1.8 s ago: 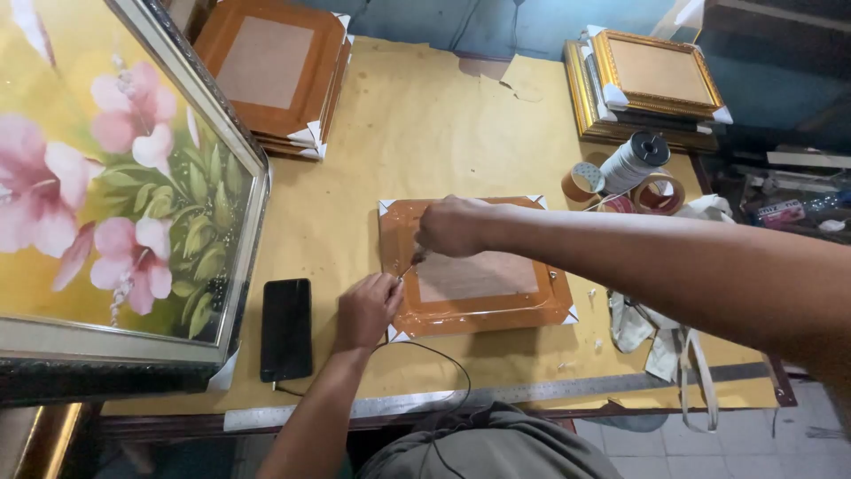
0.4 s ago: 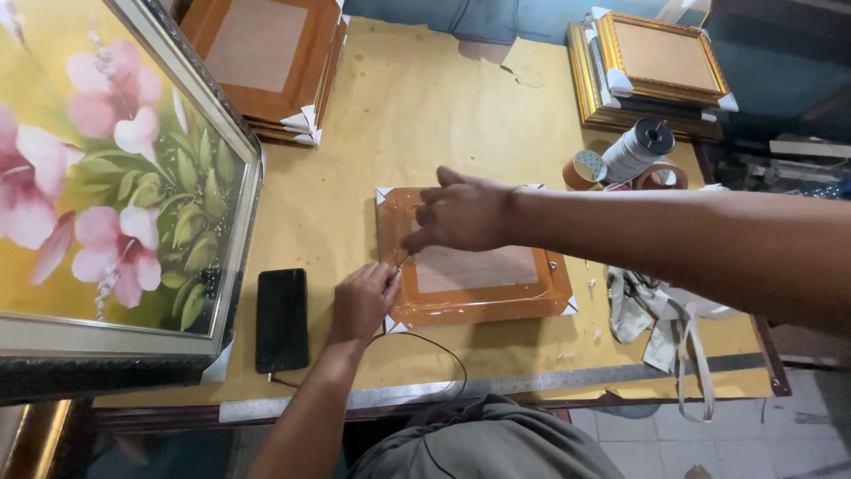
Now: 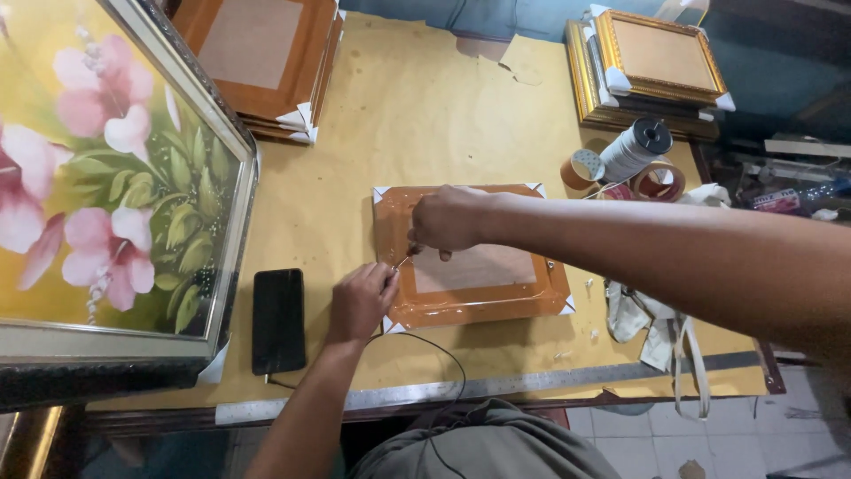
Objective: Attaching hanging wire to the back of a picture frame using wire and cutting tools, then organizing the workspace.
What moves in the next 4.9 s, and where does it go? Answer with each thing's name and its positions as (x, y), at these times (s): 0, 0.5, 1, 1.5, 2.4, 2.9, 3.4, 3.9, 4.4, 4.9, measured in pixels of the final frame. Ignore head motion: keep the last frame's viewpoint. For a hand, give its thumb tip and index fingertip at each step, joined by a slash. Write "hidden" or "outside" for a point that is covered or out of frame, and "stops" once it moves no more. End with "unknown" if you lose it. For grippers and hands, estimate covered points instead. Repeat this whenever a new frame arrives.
screwdriver with red and brown handle: (414, 249) (412, 248) (415, 250) (413, 255) (431, 252) (581, 291) (588, 295) stops
length of white cord: (598, 192) (598, 192) (598, 192) (598, 192) (598, 192) (598, 192) (598, 192) (728, 151) (737, 78) (699, 51)
left hand: (396, 275)/(388, 282) (397, 276)/(388, 282) (395, 276)/(387, 282) (395, 278)/(386, 283) (392, 277)/(386, 280) (409, 273)/(409, 268) (611, 242)/(604, 230) (740, 153)/(723, 162) (772, 46)/(760, 58) (635, 17)/(639, 20)
right hand: (415, 240)/(423, 245) (405, 227)/(420, 233) (413, 234)/(417, 239) (413, 252)/(405, 255) (439, 226)/(433, 230) (616, 313)/(611, 297) (658, 288)/(646, 281) (739, 227)/(725, 214) (757, 86)/(747, 77) (809, 78)/(784, 84)

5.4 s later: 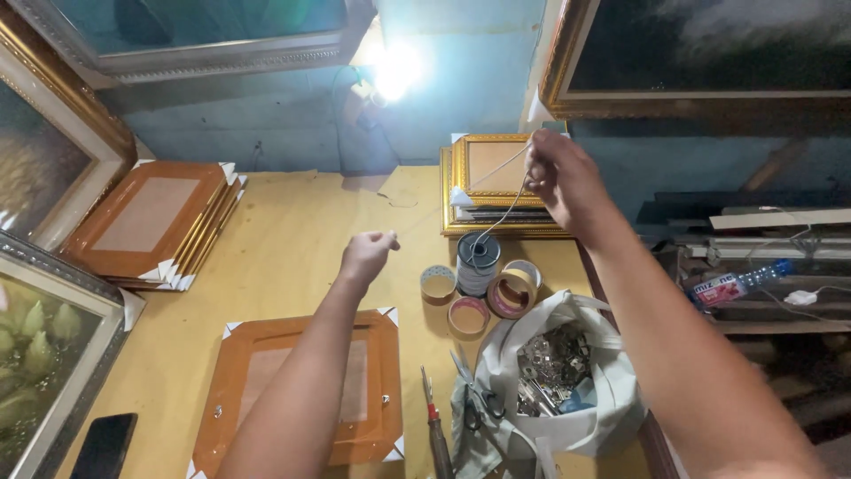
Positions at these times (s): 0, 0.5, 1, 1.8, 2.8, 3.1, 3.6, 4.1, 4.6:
length of white cord: (465, 190) (447, 184) (356, 199) (315, 409) (396, 145) (324, 202) (275, 352) stops
left hand: (395, 236)/(398, 246) (314, 217)/(318, 226) (193, 267)/(200, 275) (189, 334)/(186, 319) (264, 69)/(282, 85) (138, 202)/(139, 213) (413, 273)/(427, 271) (401, 324)/(400, 321) (385, 332)/(383, 326)
right hand: (535, 136)/(533, 153) (596, 137)/(604, 159) (517, 125)/(522, 152) (431, 356)/(435, 358) (487, 153)/(484, 165) (470, 196)/(470, 203) (425, 299)/(432, 299) (454, 371)/(462, 360) (482, 423)/(499, 419)

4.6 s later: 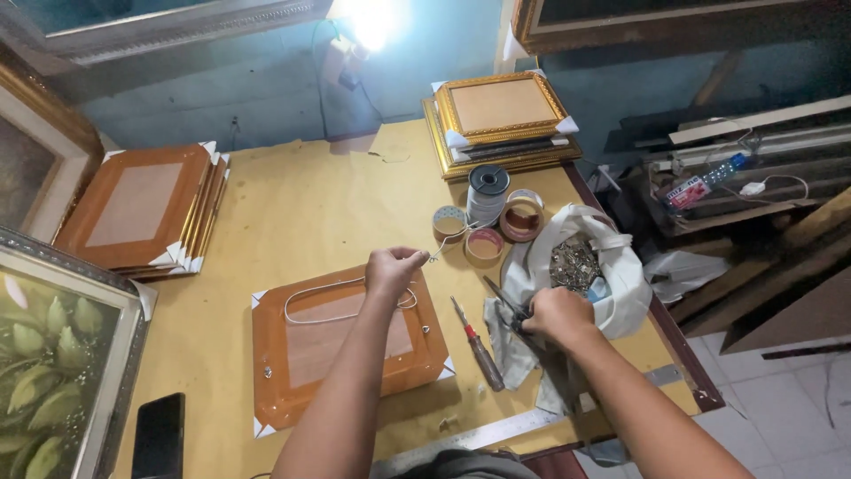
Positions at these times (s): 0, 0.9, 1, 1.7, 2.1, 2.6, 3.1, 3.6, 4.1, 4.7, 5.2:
length of white cord: (326, 301) (314, 303) (312, 304) stops
black-handled scissors: (519, 314) (430, 280) (419, 295) (401, 275) (406, 270) (404, 270) (402, 269) (405, 269) (408, 268) (415, 277) (420, 281)
left hand: (427, 258)/(421, 255) (374, 244)/(372, 241) (374, 242)/(373, 241) (385, 256)/(382, 251) (387, 253)/(391, 252) (387, 255)/(389, 255) (385, 252)/(386, 253) (389, 252)/(389, 252) (392, 254)/(392, 254) (396, 258)/(397, 258) (405, 257)/(409, 259)
right hand: (524, 325)/(537, 320) (425, 289)/(427, 294) (417, 302)/(414, 306) (397, 286)/(405, 295) (399, 274)/(409, 290) (398, 275)/(408, 292) (394, 267)/(407, 287) (397, 268)/(408, 286) (400, 266)/(407, 286) (406, 275)/(415, 295) (414, 280)/(419, 296)

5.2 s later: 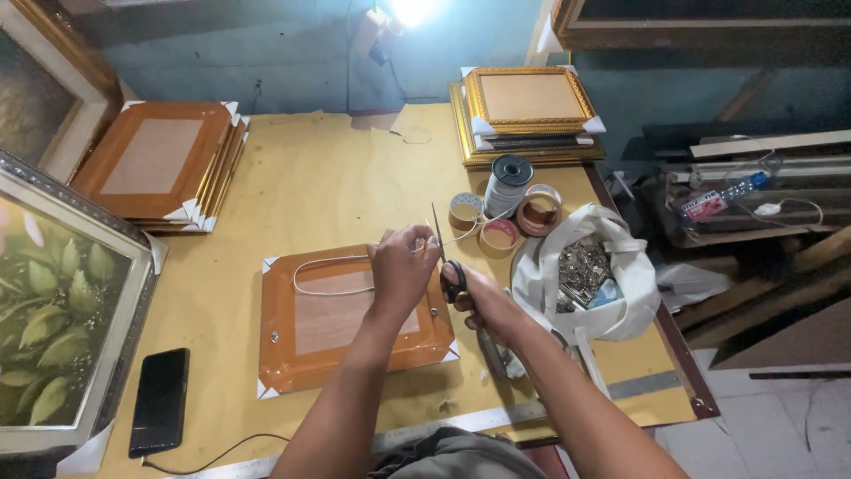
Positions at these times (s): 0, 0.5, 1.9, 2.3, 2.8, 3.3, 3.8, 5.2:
length of white cord: (327, 275) (327, 275) (335, 274) (337, 275) (337, 276) (331, 277) (301, 280) (286, 298)
black-handled scissors: (445, 265) (448, 265) (461, 264) (461, 265) (503, 293) (504, 301) (505, 308) (505, 308)
left hand: (430, 239)/(433, 242) (433, 240)/(434, 241) (450, 249)/(450, 249) (450, 250)/(449, 249) (420, 238)/(421, 236) (411, 257)/(412, 247) (367, 301)/(375, 274) (248, 318)/(249, 310)
right hand: (440, 262)/(441, 279) (441, 273)/(451, 288) (464, 263)/(459, 282) (457, 272)/(463, 290) (510, 314)/(512, 298) (444, 268)/(441, 271) (375, 274)/(376, 279) (264, 329)/(269, 325)

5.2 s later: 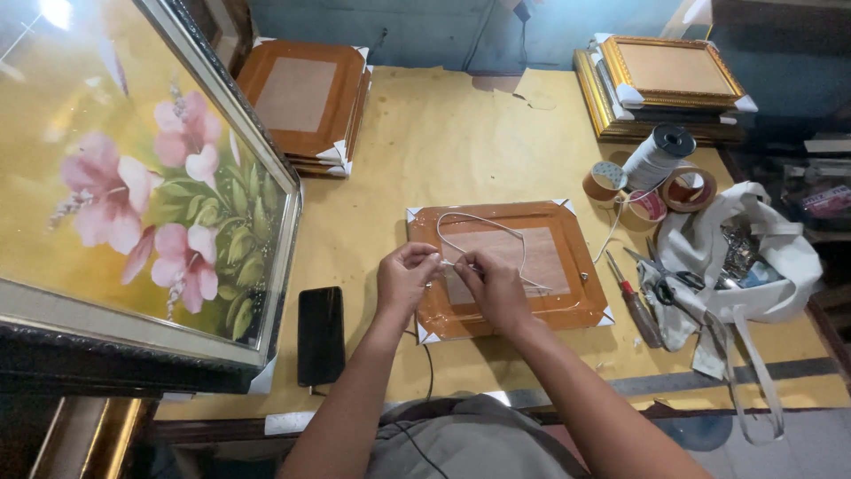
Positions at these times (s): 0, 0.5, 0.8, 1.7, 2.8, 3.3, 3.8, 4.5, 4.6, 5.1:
brown-backed picture frame with white corners: (505, 266) (505, 266) (505, 266) (505, 266) (505, 266) (498, 247) (525, 261) (512, 265) (503, 260) (494, 243)
length of white cord: (481, 241) (481, 242) (480, 241) (479, 243) (480, 238) (490, 241) (576, 238) (531, 228) (540, 198) (572, 201)
left hand: (441, 258)/(438, 251) (426, 281)/(430, 288) (427, 284)/(422, 286) (420, 286)/(425, 278) (409, 261)/(409, 266) (427, 193)/(434, 191) (553, 226)/(536, 209) (477, 312)/(447, 249) (473, 306)/(437, 246) (470, 288)/(408, 231)
right hand: (457, 270)/(460, 267) (455, 279)/(459, 281) (449, 287)/(453, 286) (431, 292)/(441, 289) (446, 289)/(452, 279) (549, 238)/(547, 236) (577, 237)/(562, 198) (585, 155)/(587, 131) (625, 113)/(636, 95) (773, 95)/(793, 104)

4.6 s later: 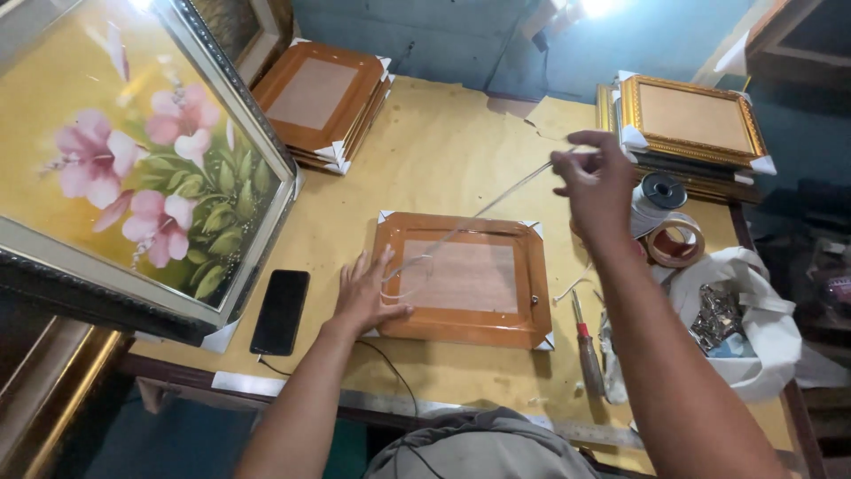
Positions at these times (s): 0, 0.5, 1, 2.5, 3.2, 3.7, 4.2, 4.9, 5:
brown-backed picture frame with white corners: (459, 277) (448, 259) (446, 252) (443, 240) stops
length of white cord: (468, 222) (526, 232) (489, 287) (473, 282) stops
left hand: (410, 313)/(392, 251) (408, 295)/(365, 232) (455, 251)/(466, 246) (514, 264)/(517, 263) stops
right hand: (555, 155)/(570, 139) (732, 160)/(749, 172) (579, 223)/(585, 225) (518, 268)/(532, 273) stops

